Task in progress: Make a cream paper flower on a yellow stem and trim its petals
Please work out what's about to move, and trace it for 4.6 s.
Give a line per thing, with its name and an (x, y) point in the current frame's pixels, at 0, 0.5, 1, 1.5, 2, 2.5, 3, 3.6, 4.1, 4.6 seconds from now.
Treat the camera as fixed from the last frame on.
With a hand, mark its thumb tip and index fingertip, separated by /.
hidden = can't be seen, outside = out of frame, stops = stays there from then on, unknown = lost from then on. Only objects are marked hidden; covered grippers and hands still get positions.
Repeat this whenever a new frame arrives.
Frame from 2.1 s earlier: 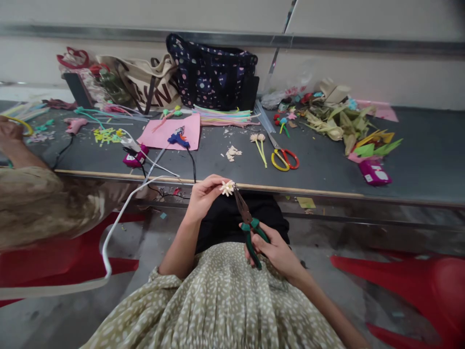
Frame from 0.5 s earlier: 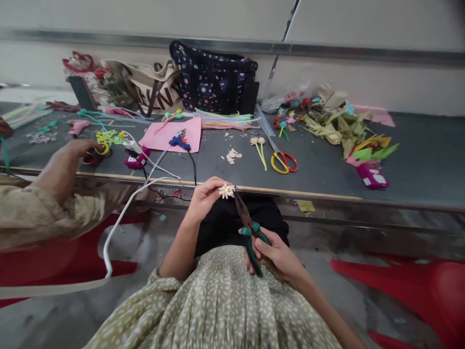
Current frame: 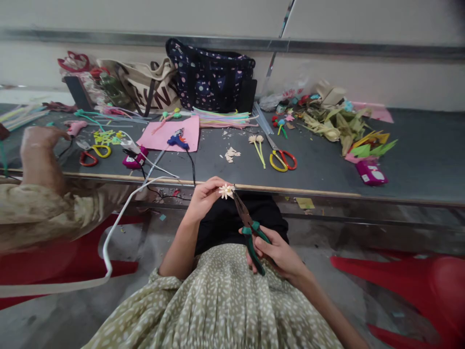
left hand: (226, 192)/(230, 186) (226, 192)/(230, 188) (225, 191)/(231, 187) (223, 190)/(225, 189) (225, 193)/(229, 192) (226, 195)/(230, 195) (225, 195)/(228, 195) (225, 195)/(228, 195) (222, 191)/(223, 188) (224, 193)/(224, 192)
right hand: (253, 239)/(241, 229) (251, 235)/(240, 228) (251, 236)/(244, 232) (256, 237)/(244, 230) (254, 240)/(243, 231) (255, 241)/(243, 233) (252, 239)/(242, 232) (250, 236)/(247, 237) (257, 239)/(246, 232) (255, 241)/(244, 233)

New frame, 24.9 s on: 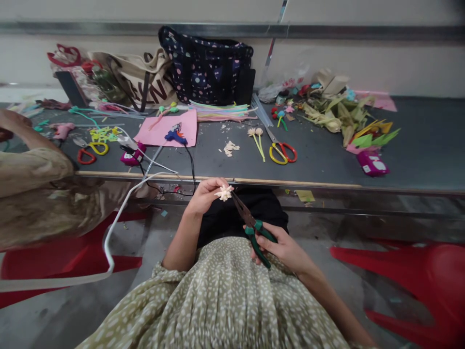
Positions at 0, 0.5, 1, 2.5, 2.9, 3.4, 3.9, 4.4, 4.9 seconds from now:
cream flower on a yellow stem: (225, 193) (226, 194) (223, 183) (222, 186) (223, 187) stops
left hand: (225, 192)/(225, 191) (227, 192)/(227, 192) (222, 187)/(222, 180) (227, 190)/(221, 191) (227, 190)/(222, 191) (224, 189)/(223, 192) (222, 189)/(225, 190) (225, 189)/(222, 192) (227, 191)/(224, 194)

